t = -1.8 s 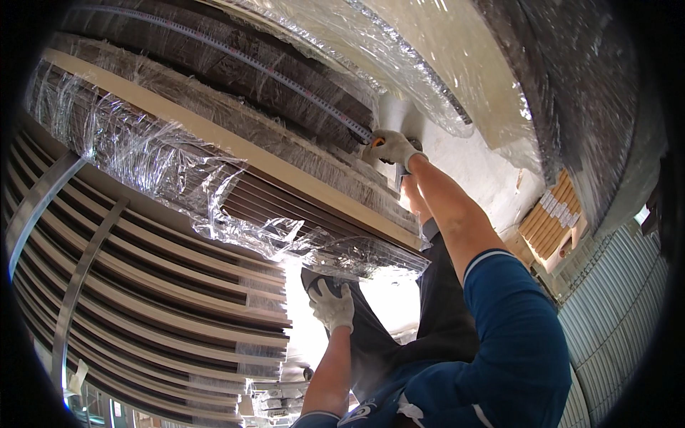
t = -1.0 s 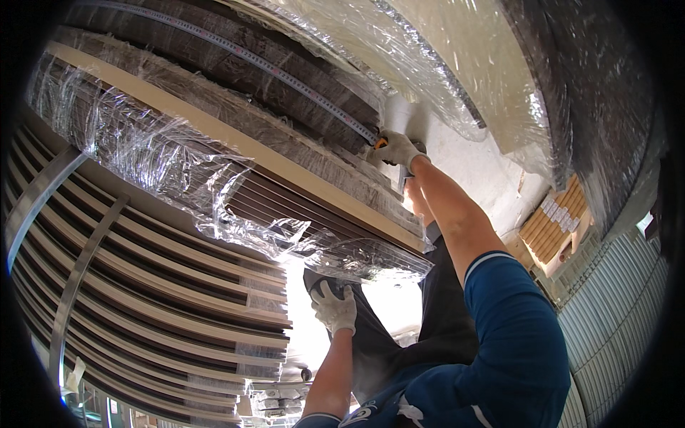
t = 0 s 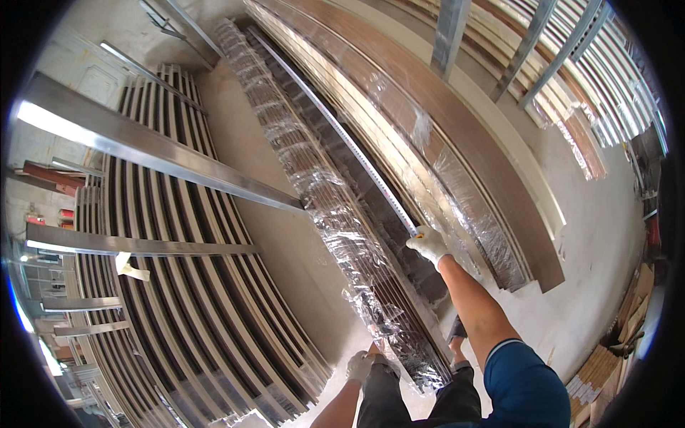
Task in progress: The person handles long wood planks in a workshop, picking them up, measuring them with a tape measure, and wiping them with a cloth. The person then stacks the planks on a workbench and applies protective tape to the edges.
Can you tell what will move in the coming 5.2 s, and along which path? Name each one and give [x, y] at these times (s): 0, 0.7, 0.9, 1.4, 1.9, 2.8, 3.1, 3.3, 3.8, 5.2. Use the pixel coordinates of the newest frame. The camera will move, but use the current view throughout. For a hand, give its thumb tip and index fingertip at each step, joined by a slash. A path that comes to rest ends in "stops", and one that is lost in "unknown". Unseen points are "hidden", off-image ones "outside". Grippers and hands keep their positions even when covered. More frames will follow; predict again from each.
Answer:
yellow and black tape measure: [418, 236] [510, 404] [528, 401] [531, 425] outside outside outside outside outside hidden
left hand: [375, 353]/[366, 350] [390, 221]/[405, 213] [465, 279]/[471, 279] [500, 364]/[503, 357] outside outside outside outside outside outside
right hand: [409, 243]/[414, 243] [490, 400]/[494, 388] [507, 401]/[511, 388] [512, 421]/[516, 407] outside outside/[530, 421] outside/[531, 422] outside outside outside

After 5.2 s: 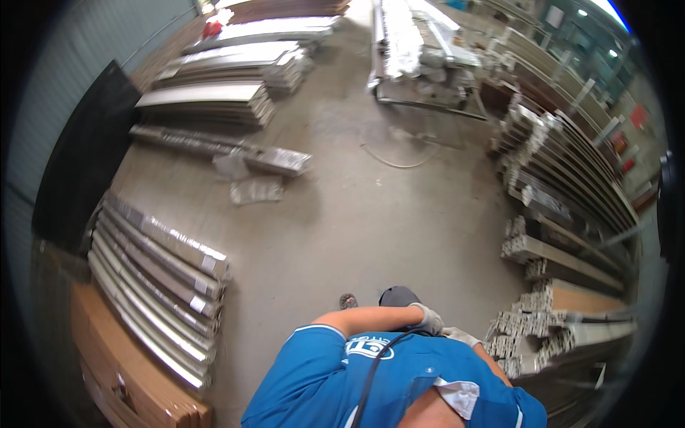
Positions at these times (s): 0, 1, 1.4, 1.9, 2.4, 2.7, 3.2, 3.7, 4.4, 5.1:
yellow and black tape measure: hidden [406, 137] [395, 92] [374, 44] [356, 26] [357, 25] [374, 15] [380, 4] [390, 2] outside
left hand: [431, 339]/[433, 339] [399, 143]/[402, 148] [364, 97]/[372, 101] [349, 50]/[351, 53] [302, 49]/[301, 52] [321, 25]/[322, 28] [326, 33]/[325, 35] [331, 18]/[330, 20] [349, 9]/[348, 10] outside
right hand: [436, 340]/[430, 334] [403, 135]/[399, 142] [391, 86]/[393, 94] [373, 41]/[372, 46] [357, 22]/[357, 26] [358, 22]/[359, 26] [375, 12]/[376, 16] [381, 1]/[383, 4] [390, 1]/[393, 3] outside

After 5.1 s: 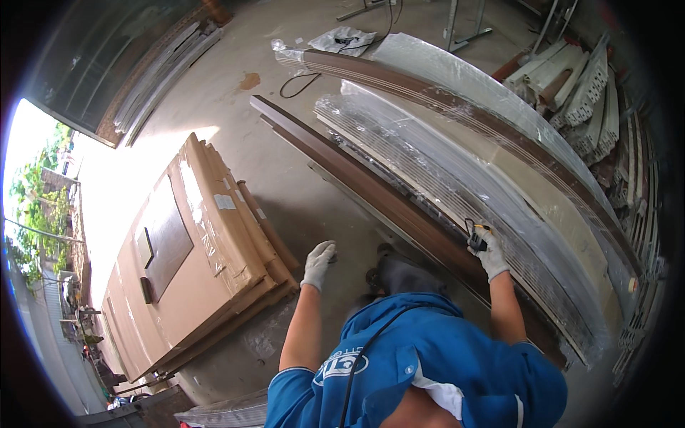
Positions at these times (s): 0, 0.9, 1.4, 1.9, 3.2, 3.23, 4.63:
yellow and black tape measure: [478, 240] [385, 138] [369, 132] [358, 153] [377, 99] [377, 99] [593, 201]
left hand: [332, 245]/[334, 243] [378, 129]/[380, 126] [304, 101]/[312, 105] [300, 118]/[306, 125] [333, 78]/[337, 83] [333, 78]/[337, 83] [348, 207]/[348, 214]
right hand: [480, 228]/[480, 223] [376, 153]/[380, 109] [374, 153]/[377, 136] [349, 156]/[358, 157] [373, 110]/[382, 101] [373, 109]/[382, 100] [589, 208]/[592, 194]

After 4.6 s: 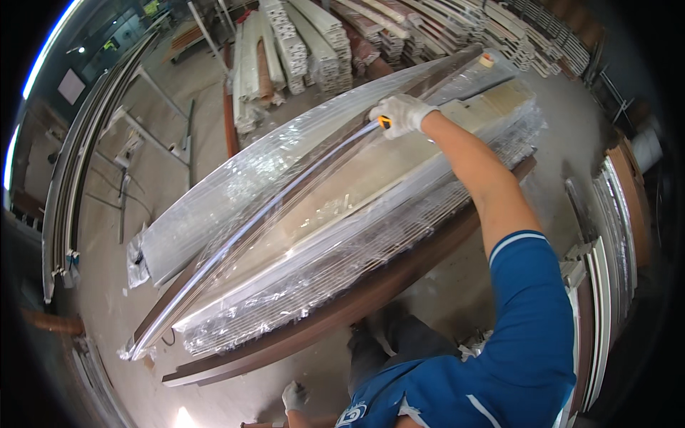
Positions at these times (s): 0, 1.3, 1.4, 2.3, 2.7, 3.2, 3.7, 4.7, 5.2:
yellow and black tape measure: [384, 122] [497, 58] [495, 56] [482, 52] [494, 59] [543, 102] [553, 171] [545, 192] [545, 195]
left hand: [292, 380]/[299, 382] [490, 121]/[485, 116] [491, 117]/[486, 110] [492, 120]/[481, 114] [488, 119]/[479, 114] [442, 176]/[432, 164] [421, 269]/[422, 268] [410, 289]/[408, 286] [409, 290]/[407, 288]
right hand: [390, 133]/[376, 118] [500, 63]/[492, 55] [498, 61]/[491, 54] [488, 57]/[478, 50] [497, 64]/[491, 60] [537, 112]/[528, 106] [550, 180]/[539, 175] [542, 200]/[530, 191] [542, 203]/[531, 194]

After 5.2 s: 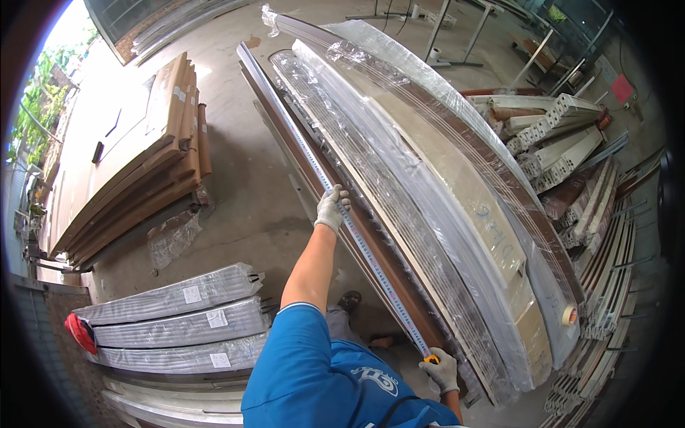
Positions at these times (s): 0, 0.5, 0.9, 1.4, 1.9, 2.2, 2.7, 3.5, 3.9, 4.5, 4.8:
yellow and black tape measure: [431, 361] [428, 362] [425, 368] [434, 378] [448, 400] [447, 393] [452, 386] [430, 368] [425, 359] [415, 353] [408, 328]
left hand: [335, 184]/[338, 185] [332, 188]/[335, 189] [332, 198]/[335, 197] [345, 217]/[346, 221] [369, 261]/[370, 263] [374, 275]/[376, 277] [370, 288]/[373, 287] [345, 217]/[346, 219] [320, 195]/[325, 197] [388, 285]/[388, 285] [351, 281]/[352, 282]
right hand: [420, 365]/[431, 352] [416, 367]/[427, 354] [412, 373]/[424, 361] [425, 382]/[431, 372] [444, 404]/[449, 395] [444, 396]/[449, 387] [449, 391]/[454, 381] [419, 373]/[425, 360] [413, 360]/[420, 345] [402, 357]/[411, 339] [396, 333]/[411, 309]

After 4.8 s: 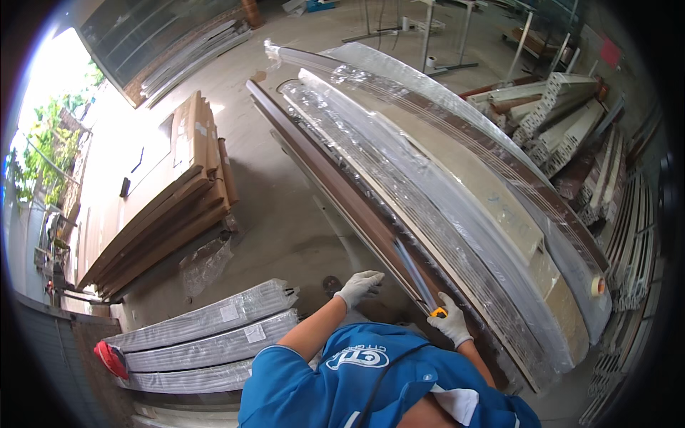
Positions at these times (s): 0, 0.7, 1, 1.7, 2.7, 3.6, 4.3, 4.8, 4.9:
yellow and black tape measure: [439, 314] [389, 240] [357, 210] [307, 192] [336, 139] [355, 152] [478, 284] [519, 369] [528, 381]
left hand: [380, 274]/[382, 277] [272, 234]/[277, 236] [294, 201]/[299, 208] [307, 182]/[307, 184] [307, 137]/[310, 142] [273, 166]/[276, 170] [316, 222]/[315, 228] [359, 262]/[358, 264] [372, 289]/[370, 290]
right hand: [429, 320]/[440, 296] [375, 242]/[384, 239] [344, 214]/[358, 209] [295, 196]/[316, 181] [330, 139]/[335, 142] [347, 147]/[352, 151] [471, 289]/[477, 283] [513, 374]/[517, 366] [521, 385]/[524, 378]

